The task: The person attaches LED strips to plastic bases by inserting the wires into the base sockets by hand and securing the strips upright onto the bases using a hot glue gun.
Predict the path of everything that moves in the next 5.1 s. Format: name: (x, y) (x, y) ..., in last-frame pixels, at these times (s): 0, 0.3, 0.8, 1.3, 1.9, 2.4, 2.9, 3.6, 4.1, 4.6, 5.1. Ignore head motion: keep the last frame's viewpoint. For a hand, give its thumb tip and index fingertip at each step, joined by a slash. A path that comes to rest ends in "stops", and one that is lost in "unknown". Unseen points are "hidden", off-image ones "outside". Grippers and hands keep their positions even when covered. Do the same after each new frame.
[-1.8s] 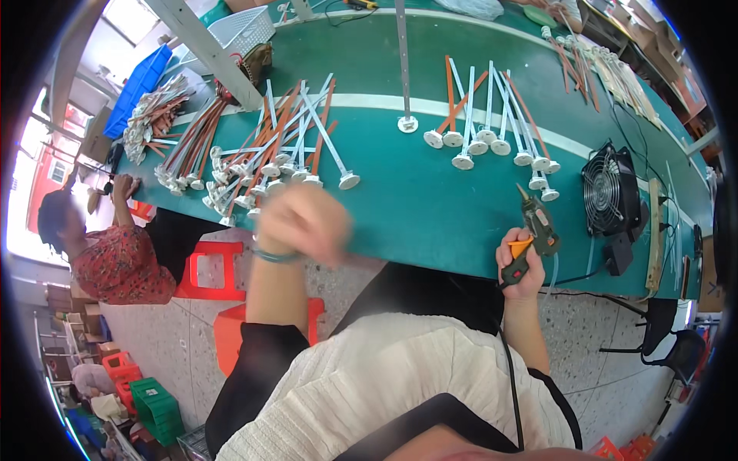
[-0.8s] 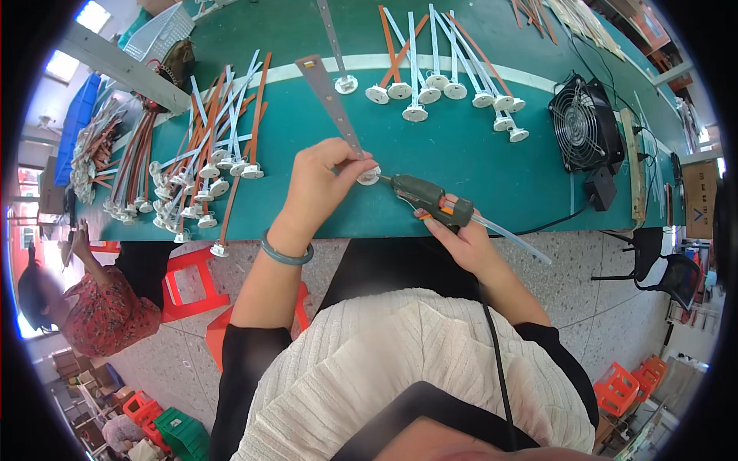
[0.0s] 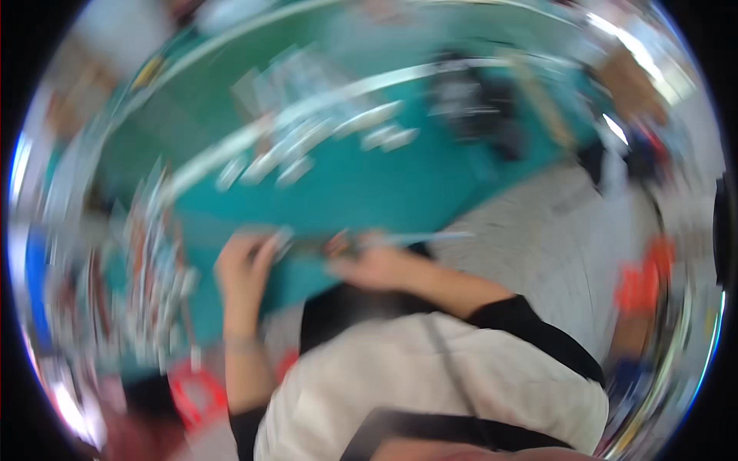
hot glue gun: (329, 245) (378, 207) (418, 186) (412, 186) (412, 186) (415, 185) (439, 184) (445, 172) (445, 175) (352, 241) (330, 247)
LED strip with white round base: (228, 228) (205, 233) (176, 209) (173, 160) (184, 154) (195, 178) (296, 85) (298, 105) stops
LED strip with white round base: hidden hidden hidden hidden hidden hidden hidden (127, 270) (109, 266) (248, 210) (252, 198)
left hand: (271, 243)/(266, 242) (251, 241)/(250, 233) (240, 214)/(238, 207) (220, 197)/(218, 189) (229, 199)/(217, 198) (266, 214)/(266, 210) (314, 109)/(308, 119) (142, 249)/(142, 259) (139, 292)/(140, 292) (276, 246)/(270, 244) (278, 243)/(269, 245)
right hand: (332, 270)/(331, 256) (375, 231)/(358, 225) (409, 202)/(393, 180) (412, 206)/(395, 197) (413, 206)/(397, 197) (415, 208)/(400, 199) (440, 205)/(426, 189) (447, 197)/(434, 187) (442, 196)/(429, 184) (358, 261)/(347, 248) (335, 267)/(333, 257)

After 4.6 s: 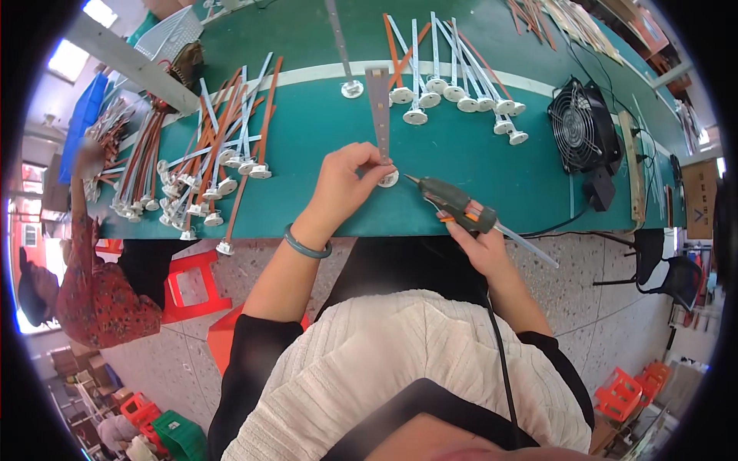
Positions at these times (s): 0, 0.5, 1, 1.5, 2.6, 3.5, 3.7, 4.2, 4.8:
hot glue gun: (455, 203) (435, 197) (436, 197) (437, 197) (444, 194) (444, 196) (445, 196) (444, 197) (482, 193)
LED strip with white round base: (381, 121) (393, 109) (389, 100) (388, 97) (379, 93) (380, 93) (381, 94) (382, 97) (374, 101)
left hand: (388, 168)/(384, 163) (391, 166)/(383, 163) (391, 166)/(382, 162) (391, 167)/(381, 163) (390, 162)/(398, 155) stops
right hand: (451, 224)/(447, 207) (431, 217)/(431, 208) (431, 216)/(433, 203) (433, 217)/(435, 206) (438, 212)/(437, 197) (438, 216)/(440, 201) (438, 216)/(438, 201) (438, 218)/(440, 201) (482, 215)/(471, 200)

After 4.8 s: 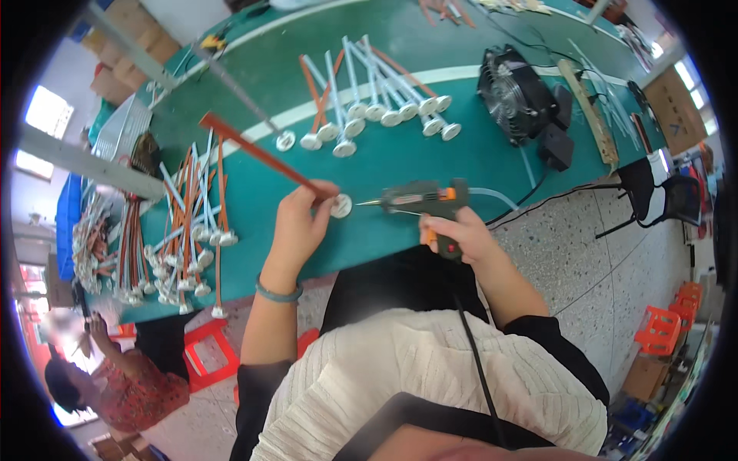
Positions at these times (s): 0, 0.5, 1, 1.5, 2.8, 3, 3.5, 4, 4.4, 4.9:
hot glue gun: (424, 201) (483, 177) (485, 169) (439, 87) (488, 196) (503, 194) (472, 208) (387, 219) (368, 221) (414, 206)
LED strip with white round base: (274, 164) (404, 75) (339, 126) (379, 83) (467, 66) stops
LED strip with white round base: (221, 187) (221, 187) (221, 187) (221, 187) (221, 187) (221, 187) (185, 184) (282, 171) (285, 162) (234, 236)
left hand: (330, 199)/(333, 190) (396, 141)/(394, 134) (395, 146)/(389, 119) (397, 142)/(393, 128) (403, 125)/(411, 116) (303, 168)/(297, 172) (216, 208)/(212, 211) (315, 207)/(314, 202) (319, 206)/(312, 204) (303, 217)/(302, 216)
right hand: (430, 221)/(417, 210) (482, 191)/(469, 183) (482, 182)/(467, 172) (439, 96)/(423, 102) (479, 216)/(479, 190) (494, 211)/(490, 192) (466, 226)/(458, 205) (387, 239)/(383, 229) (370, 239)/(370, 228) (411, 227)/(397, 213)

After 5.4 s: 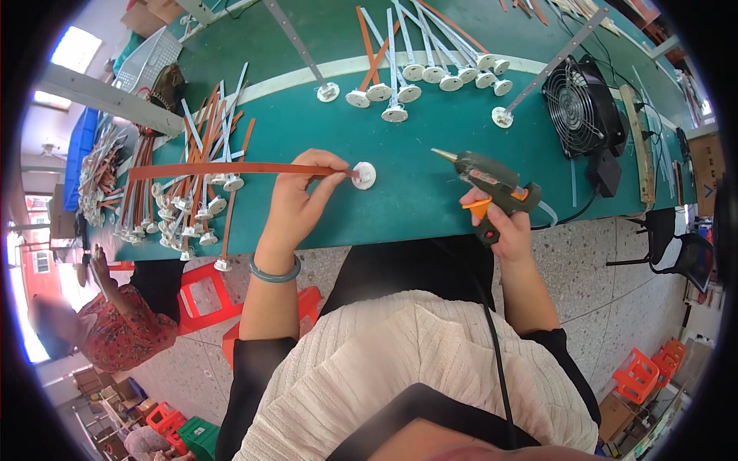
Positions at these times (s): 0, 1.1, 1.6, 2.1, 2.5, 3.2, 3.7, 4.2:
hot glue gun: (496, 184) (424, 196) (423, 197) (428, 192) (506, 184) (523, 189) stops
LED strip with white round base: (254, 168) (292, 115) (291, 116) (290, 116) (358, 35) (474, 40) (489, 48) (489, 48)
left hand: (338, 175)/(342, 168) (361, 167)/(369, 156) unknown
right hand: (487, 207)/(475, 183) (423, 217)/(422, 201) (422, 217)/(424, 203) (429, 212)/(428, 199) (499, 204)/(492, 177) (513, 209)/(503, 177) (516, 206)/(508, 184) (517, 206)/(509, 173)

